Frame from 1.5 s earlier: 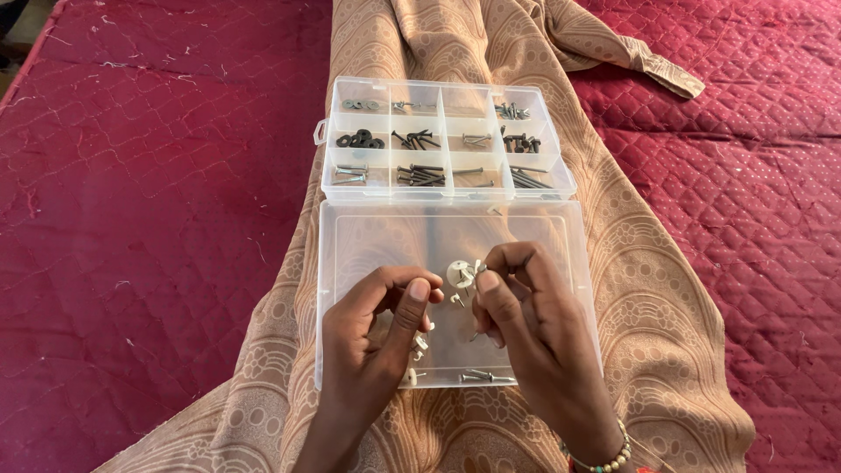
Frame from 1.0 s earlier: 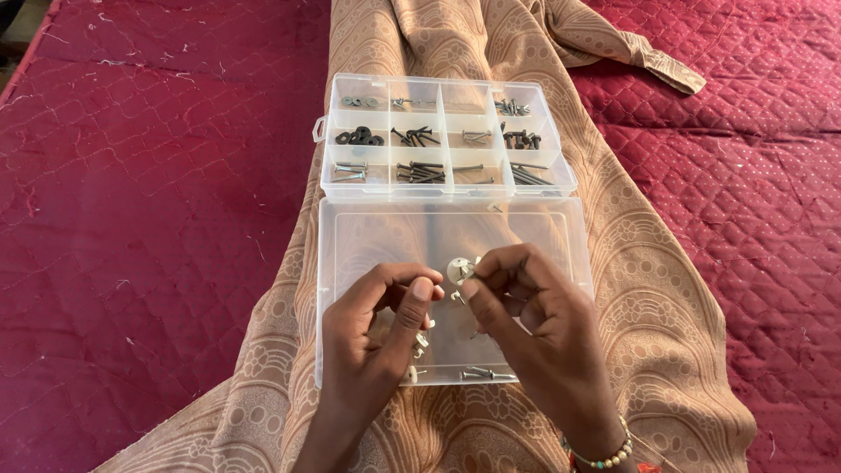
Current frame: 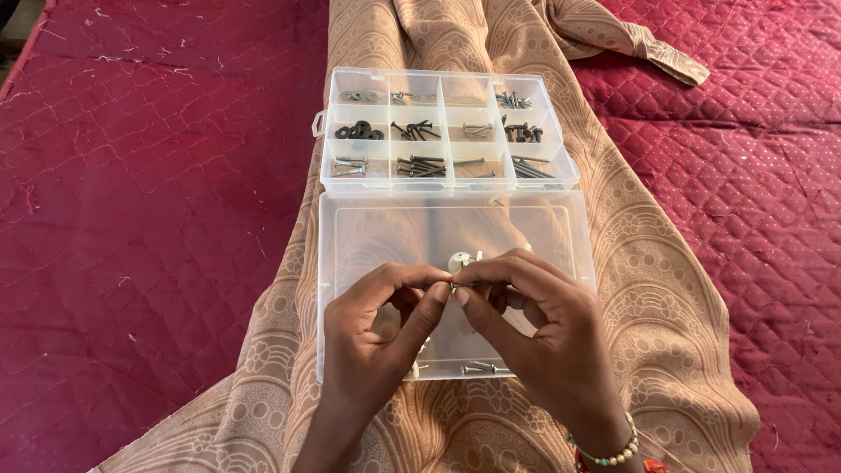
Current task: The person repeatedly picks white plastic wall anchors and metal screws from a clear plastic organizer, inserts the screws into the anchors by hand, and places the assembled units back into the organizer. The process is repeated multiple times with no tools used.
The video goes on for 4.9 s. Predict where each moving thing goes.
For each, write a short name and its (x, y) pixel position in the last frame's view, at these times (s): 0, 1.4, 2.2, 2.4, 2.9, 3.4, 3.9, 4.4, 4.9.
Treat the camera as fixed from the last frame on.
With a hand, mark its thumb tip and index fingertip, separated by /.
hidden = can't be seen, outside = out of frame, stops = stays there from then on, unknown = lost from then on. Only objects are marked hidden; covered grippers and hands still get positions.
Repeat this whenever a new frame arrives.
left hand: (444, 292)/(444, 278) (443, 284)/(441, 275) (448, 290)/(446, 277) (450, 290)/(446, 276) (454, 297)/(452, 277) (456, 297)/(456, 277) (459, 300)/(457, 278) stops
right hand: (464, 304)/(459, 278) (461, 294)/(460, 272) (474, 290)/(468, 271) (473, 291)/(467, 268) (480, 289)/(473, 272) (481, 291)/(476, 280) (477, 290)/(479, 284) stops

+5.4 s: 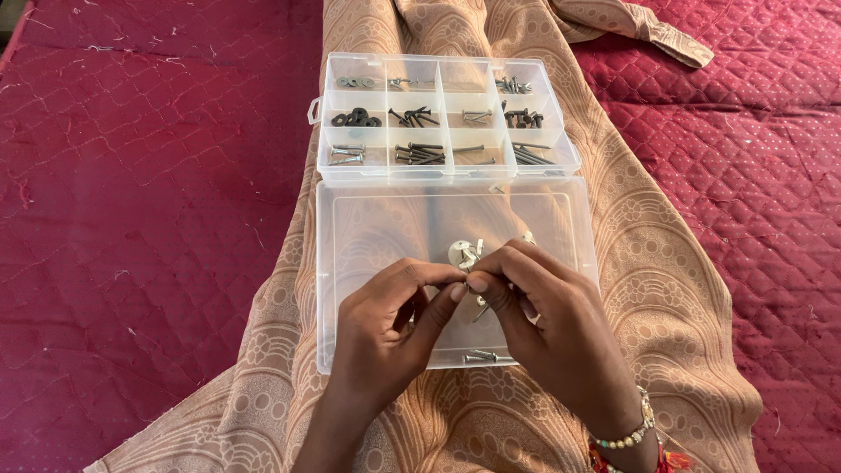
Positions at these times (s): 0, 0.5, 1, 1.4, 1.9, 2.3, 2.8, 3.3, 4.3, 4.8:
small silver screw: (468, 280) (473, 274) (467, 278) (465, 279) (482, 190) (491, 138) (500, 88) hidden hidden hidden
silver screw: hidden hidden hidden hidden (482, 294) (482, 294) (482, 294) (482, 294) (483, 291) (511, 283)
left hand: (460, 291)/(463, 274) (457, 289)/(457, 270) (459, 294)/(457, 274) (460, 295)/(461, 275) (430, 274)/(433, 261) (419, 263)/(425, 253) (411, 261)/(420, 251) (408, 260)/(417, 252) (398, 257)/(414, 244) (415, 259)/(426, 248)
right hand: (471, 281)/(478, 278) (476, 289)/(475, 262) (474, 290)/(473, 262) (477, 293)/(470, 272) (563, 105)/(567, 110) (509, 59)/(513, 59) (506, 82)/(503, 76) (517, 73)/(508, 63) (491, 305)/(492, 284) (519, 303)/(500, 278)

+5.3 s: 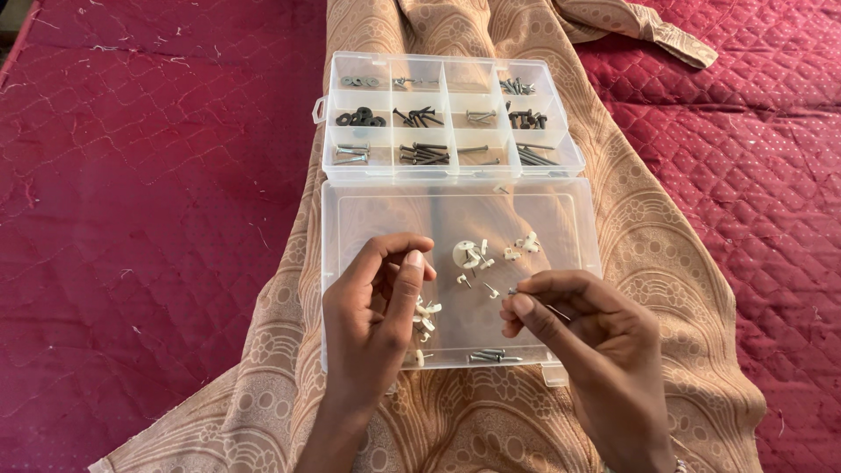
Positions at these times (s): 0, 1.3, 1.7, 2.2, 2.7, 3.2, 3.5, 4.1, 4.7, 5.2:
silver screw: (515, 292) (542, 276) (539, 276) (543, 278) (547, 280) (538, 271) (547, 267) (558, 272) (542, 285) (528, 280)
right hand: (525, 316)/(523, 294) (556, 278)/(534, 294) (548, 280)/(531, 288) (559, 278)/(535, 294) (565, 273)/(541, 304) (537, 286)/(535, 276) (553, 278)/(542, 274) (577, 274)/(552, 293) (560, 285)/(534, 313) (541, 291)/(527, 279)

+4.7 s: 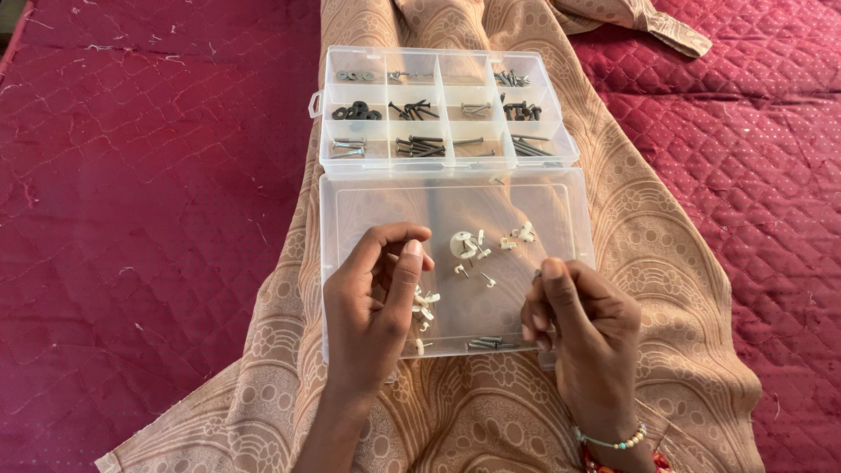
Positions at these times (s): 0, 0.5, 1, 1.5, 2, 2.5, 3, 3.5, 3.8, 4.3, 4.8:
silver screw: (539, 273) (524, 268) (538, 263) (532, 267) (516, 270) (514, 267) (536, 231) (514, 50) (512, 53) hidden hidden
right hand: (556, 273)/(531, 302) (538, 279)/(524, 268) (550, 269)/(528, 276) (547, 271)/(525, 283) (528, 284)/(519, 272) (529, 283)/(520, 276) (564, 216)/(558, 217) (526, 50)/(534, 48) (522, 47)/(528, 45) (516, 43)/(522, 36) (510, 51)/(522, 54)

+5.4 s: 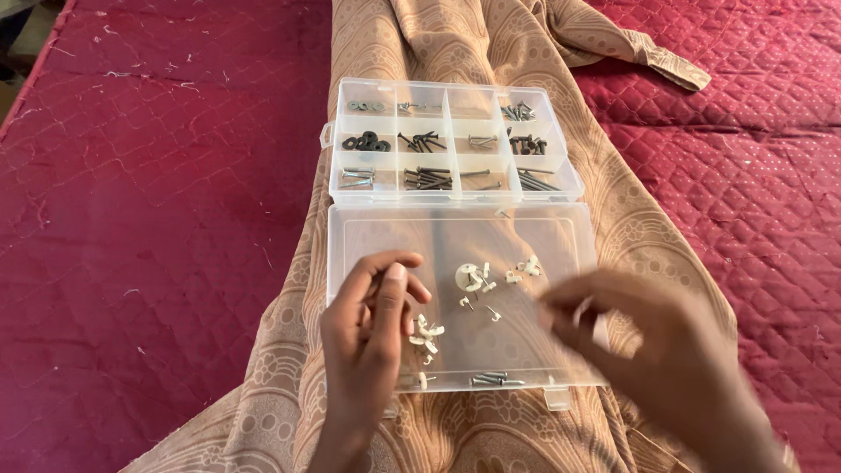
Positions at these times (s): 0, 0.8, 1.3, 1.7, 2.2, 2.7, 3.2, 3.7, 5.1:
long metal screw: (484, 381) (484, 381) hidden hidden hidden hidden (469, 299) (466, 336) (434, 299)
long metal screw: (495, 376) hidden hidden hidden hidden hidden (489, 344) (503, 364) (528, 290)
left hand: (400, 271)/(421, 264) (397, 275)/(417, 267) (408, 279)/(426, 270) (409, 283)/(426, 272) (412, 283)/(429, 274) (415, 282)/(433, 275) (464, 321)/(459, 269) (467, 352)/(481, 324) (436, 304)/(432, 293)
right hand: (554, 327)/(549, 311) (504, 404)/(490, 378) (475, 404)/(477, 376) (483, 403)/(489, 377) (511, 406)/(489, 376) (510, 387)/(497, 373) (471, 321)/(458, 308) (489, 345)/(473, 334) (542, 304)/(517, 276)

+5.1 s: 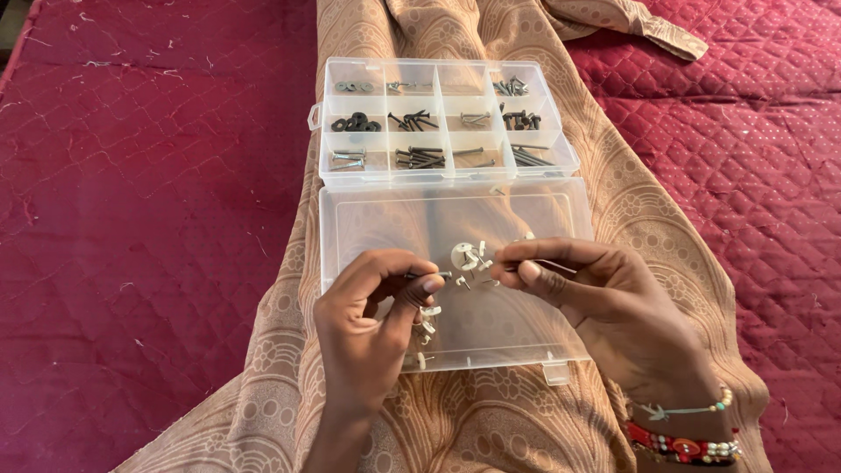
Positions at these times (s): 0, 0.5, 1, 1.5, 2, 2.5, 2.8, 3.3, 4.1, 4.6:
long metal screw: (431, 275) (427, 271) (426, 269) (430, 271) (426, 269) (429, 270) (429, 268) (430, 270) (425, 265) (413, 256)
long metal screw: (526, 263) (527, 258) (525, 249) (532, 255) (536, 249) (549, 248) (546, 242) (550, 237) (543, 234) (559, 111)
left hand: (434, 281)/(429, 270) (430, 278)/(427, 270) (431, 275)/(426, 270) (436, 275)/(429, 274) (432, 272)/(425, 271) (431, 271)/(426, 270) (431, 269)/(426, 271) (429, 268)/(424, 273) (424, 265)/(419, 268) (411, 255)/(409, 261)
right hand: (540, 276)/(514, 250) (546, 254)/(516, 255) (538, 260)/(524, 256) (543, 266)/(530, 258) (549, 255)/(539, 252) (565, 237)/(547, 264) (555, 245)/(544, 245) (557, 245)/(549, 244) (565, 239)/(548, 255) (575, 103)/(570, 102)

